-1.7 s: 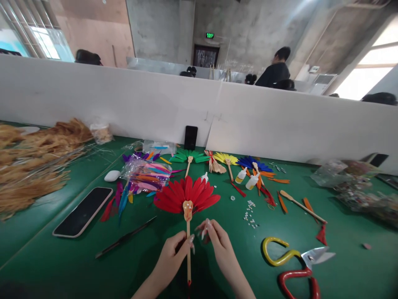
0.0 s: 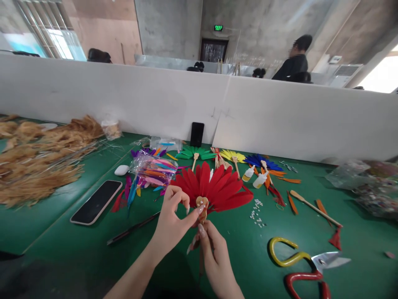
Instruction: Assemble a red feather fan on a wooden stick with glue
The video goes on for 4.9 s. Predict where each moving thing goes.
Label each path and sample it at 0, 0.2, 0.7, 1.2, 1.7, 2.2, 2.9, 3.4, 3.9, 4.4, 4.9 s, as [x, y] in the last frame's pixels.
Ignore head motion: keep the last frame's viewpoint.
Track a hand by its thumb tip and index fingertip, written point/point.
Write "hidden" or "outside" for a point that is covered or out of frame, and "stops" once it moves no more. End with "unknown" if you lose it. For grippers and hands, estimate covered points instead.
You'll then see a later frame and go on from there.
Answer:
left hand: [195, 206]/[186, 211] [194, 205]/[185, 211] [195, 206]/[186, 212] [195, 206]/[186, 214] [195, 208]/[184, 216] [194, 209]/[184, 216] [188, 219]/[187, 231] [210, 241]/[201, 243] [209, 234]/[198, 240] [206, 231]/[199, 237] [205, 211]/[199, 217]
right hand: [201, 228]/[192, 236] [201, 228]/[192, 236] [200, 228]/[195, 241] [200, 228]/[196, 242] [200, 229]/[196, 244] [201, 229]/[196, 244] [206, 227]/[195, 230] [207, 234]/[207, 249] [208, 231]/[205, 248] [210, 227]/[206, 243] [210, 231]/[203, 245]

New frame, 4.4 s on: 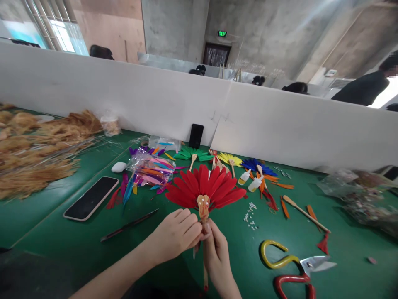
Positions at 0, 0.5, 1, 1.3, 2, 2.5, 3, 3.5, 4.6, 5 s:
red feather fan on a wooden stick: [203, 198] [206, 199] [207, 200] [207, 200] [208, 202] [206, 203] stops
left hand: [201, 230]/[194, 235] [201, 211]/[195, 216] [206, 210]/[199, 217] [207, 210]/[198, 218] [203, 214]/[194, 223] [200, 219]/[204, 213] [204, 219]/[205, 220] [201, 217]/[197, 222] stops
right hand: [205, 226]/[200, 242] [205, 230]/[197, 244] [202, 234]/[196, 245] [203, 234]/[195, 243] [206, 235]/[198, 245] [204, 237]/[197, 249] [204, 237]/[196, 249] [203, 238]/[195, 248] [202, 239]/[193, 240] [202, 238]/[193, 239]

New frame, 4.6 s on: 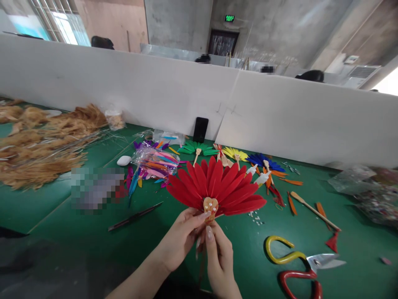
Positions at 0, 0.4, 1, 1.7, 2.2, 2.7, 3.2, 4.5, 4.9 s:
red feather fan on a wooden stick: [211, 200] [210, 199] [206, 197] [209, 198] [209, 199] [208, 197] [219, 192] [195, 205] [195, 205]
left hand: [207, 213]/[202, 219] [207, 213]/[203, 217] [206, 211]/[211, 210] [205, 214]/[208, 215] [206, 214]/[209, 215] [200, 214]/[208, 204] [174, 208]/[190, 205] [165, 211]/[185, 203] [170, 204]/[197, 199]
right hand: [206, 233]/[197, 234] [206, 232]/[197, 232] [205, 231]/[195, 228] [205, 232]/[195, 227] [204, 232]/[195, 223] [207, 224]/[199, 239] [217, 212]/[207, 217] [196, 215]/[196, 206] [208, 212]/[205, 219]

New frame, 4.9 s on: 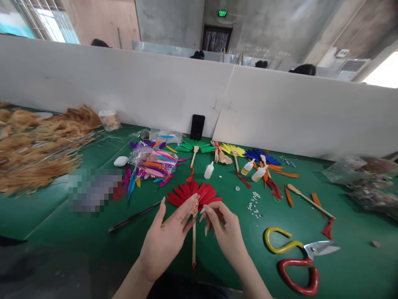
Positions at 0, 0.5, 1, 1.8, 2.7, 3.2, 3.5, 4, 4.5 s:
left hand: [170, 202]/[196, 196] [162, 200]/[191, 190] [163, 202]/[193, 191] unknown
right hand: [208, 208]/[205, 214] [208, 208]/[205, 216] [198, 206]/[202, 215] [204, 203]/[203, 216] [210, 199]/[206, 213] [213, 208]/[206, 210] [210, 212]/[203, 207] stops

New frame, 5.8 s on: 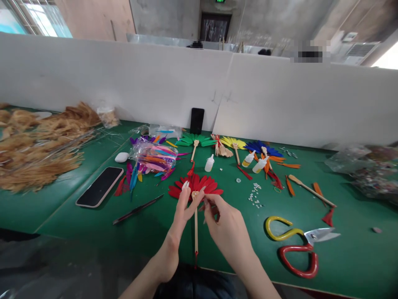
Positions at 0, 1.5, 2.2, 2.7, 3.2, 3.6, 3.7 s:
left hand: [170, 221]/[187, 185] [151, 195]/[181, 179] [182, 203]/[191, 186] [196, 202]/[204, 190] [188, 204]/[197, 194] [192, 206]/[200, 193] [194, 205]/[203, 192]
right hand: [209, 204]/[202, 199] [214, 195]/[209, 189] [212, 197]/[202, 194] [212, 198]/[205, 196] [210, 199]/[203, 200] [210, 201]/[200, 195] [210, 202]/[200, 193]

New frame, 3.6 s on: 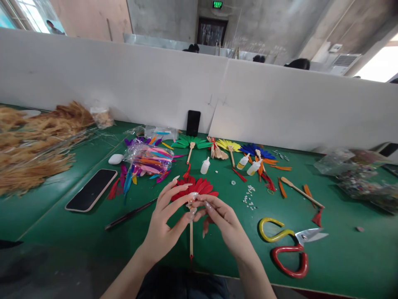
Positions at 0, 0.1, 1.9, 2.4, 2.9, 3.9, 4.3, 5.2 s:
small white glue bottle: [205, 166] [205, 166] [205, 166] [205, 166] [205, 166] [207, 162] [203, 158] [191, 176]
right hand: [206, 204]/[196, 198] [206, 206]/[196, 197] [253, 189]/[260, 197] [249, 192]/[249, 196] [228, 172]/[230, 187] [220, 166]/[219, 177] [218, 177]/[222, 185] [210, 175]/[206, 174]

